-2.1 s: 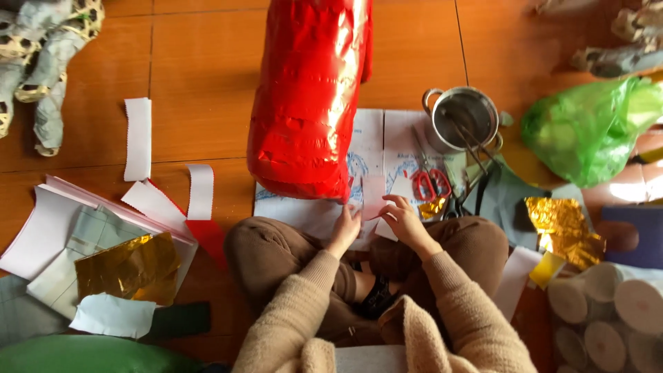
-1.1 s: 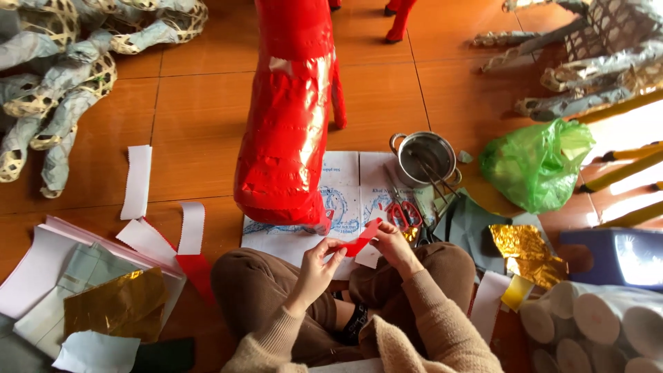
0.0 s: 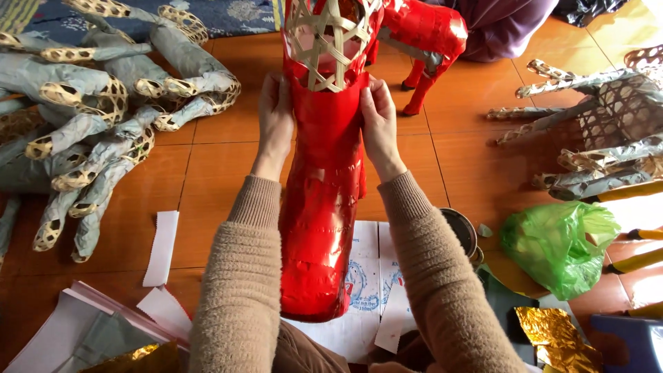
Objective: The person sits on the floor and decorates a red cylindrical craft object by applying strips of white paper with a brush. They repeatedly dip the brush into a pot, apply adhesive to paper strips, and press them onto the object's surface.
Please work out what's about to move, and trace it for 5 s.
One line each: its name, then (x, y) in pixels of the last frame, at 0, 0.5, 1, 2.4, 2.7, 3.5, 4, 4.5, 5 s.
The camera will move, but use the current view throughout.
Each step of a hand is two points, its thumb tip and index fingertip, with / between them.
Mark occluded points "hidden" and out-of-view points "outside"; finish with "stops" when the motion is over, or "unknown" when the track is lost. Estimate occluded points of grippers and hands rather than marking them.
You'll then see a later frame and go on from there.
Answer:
red paper-covered horse figure: (321, 212) (319, 213) (321, 214) (316, 239) stops
red and white paper strip: (394, 318) (394, 318) (394, 318) (394, 318) (394, 318) (396, 301) (370, 298) (368, 305) (368, 292)
thin glue brush: (455, 263) (455, 263) (455, 263) (455, 263) (455, 263) (455, 263) (455, 263) (449, 245) (430, 258)
left hand: (281, 78)/(294, 87) (291, 73)/(294, 86) (304, 80)/(321, 68) (245, 116)/(252, 95) (369, 318)/(374, 303) (369, 325)/(369, 319) (366, 314)/(369, 312) (361, 332)/(361, 304) (363, 316)/(359, 299)
right hand: (367, 87)/(364, 96) (362, 87)/(360, 97) (354, 91)/(351, 63) (410, 155)/(393, 150) (379, 296)/(377, 289) (381, 334)/(387, 316) (361, 333)/(361, 317) (455, 265)/(455, 255) (432, 282)/(437, 273)

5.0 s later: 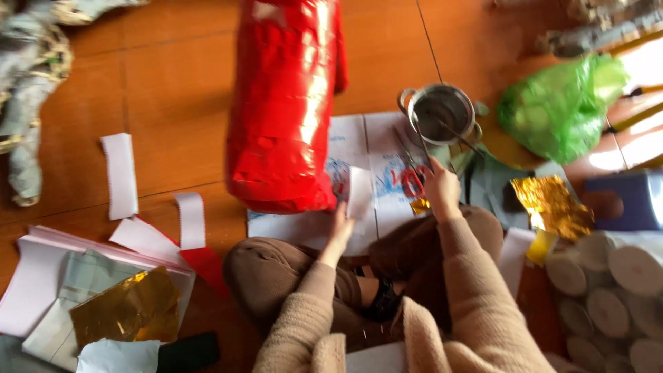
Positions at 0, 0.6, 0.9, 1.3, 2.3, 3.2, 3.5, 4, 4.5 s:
red paper-covered horse figure: (285, 104) (285, 104) (285, 104) (285, 104) (285, 104) (285, 104) (285, 104) (278, 137) (301, 138)
red and white paper strip: (358, 193) (353, 196) (355, 201) (354, 200) (355, 200) (354, 195) (373, 197) (363, 257) (353, 261)
thin glue brush: (423, 143) (413, 156) (370, 192) (368, 202) (360, 185) (408, 178) (442, 118) (434, 146) (434, 146)
left hand: (356, 217)/(350, 201) (353, 211)/(352, 209) (354, 209)/(349, 210) (352, 207)/(349, 211) (353, 210)/(351, 212) (355, 223)/(356, 219) (372, 223)/(368, 220) (369, 270)/(367, 267) (350, 257)/(349, 252)
right hand: (426, 170)/(430, 160) (419, 170)/(411, 175) (393, 216)/(383, 204) (392, 226)/(380, 216) (383, 212)/(371, 197) (410, 202)/(400, 184) (445, 153)/(446, 136) (320, 218)/(312, 200) (356, 234)/(349, 227)

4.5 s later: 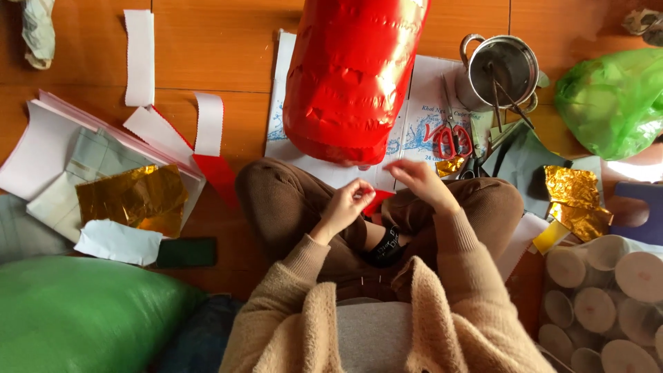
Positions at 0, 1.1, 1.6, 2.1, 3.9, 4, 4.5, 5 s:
red paper-covered horse figure: (352, 73) (352, 73) (358, 34) (353, 39) outside outside stops
red and white paper strip: (377, 200) outside outside hidden hidden hidden hidden hidden
left hand: (375, 196)/(375, 191) outside outside outside outside outside outside outside
right hand: (388, 174)/(381, 166) outside unknown

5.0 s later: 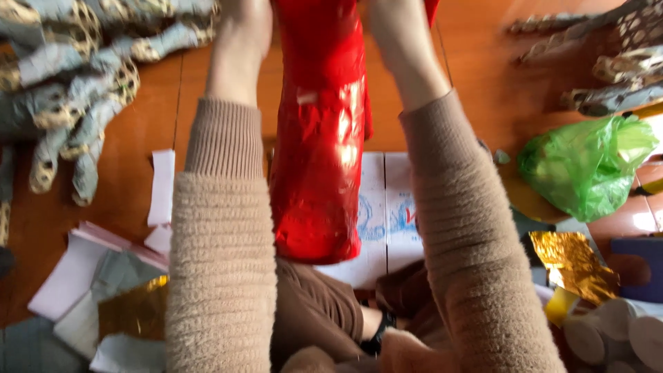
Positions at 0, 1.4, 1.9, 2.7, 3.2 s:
red paper-covered horse figure: (321, 155) (308, 188) (312, 185) (315, 185) (315, 175)
left hand: (275, 28)/(285, 43) (261, 256)/(248, 216) (292, 257)/(248, 215) (312, 269)/(307, 260) (363, 251)/(345, 233)
right hand: (371, 13)/(364, 15) (332, 265)/(333, 251) (294, 257)/(296, 238) (368, 261)/(368, 255) (334, 254)/(354, 211)

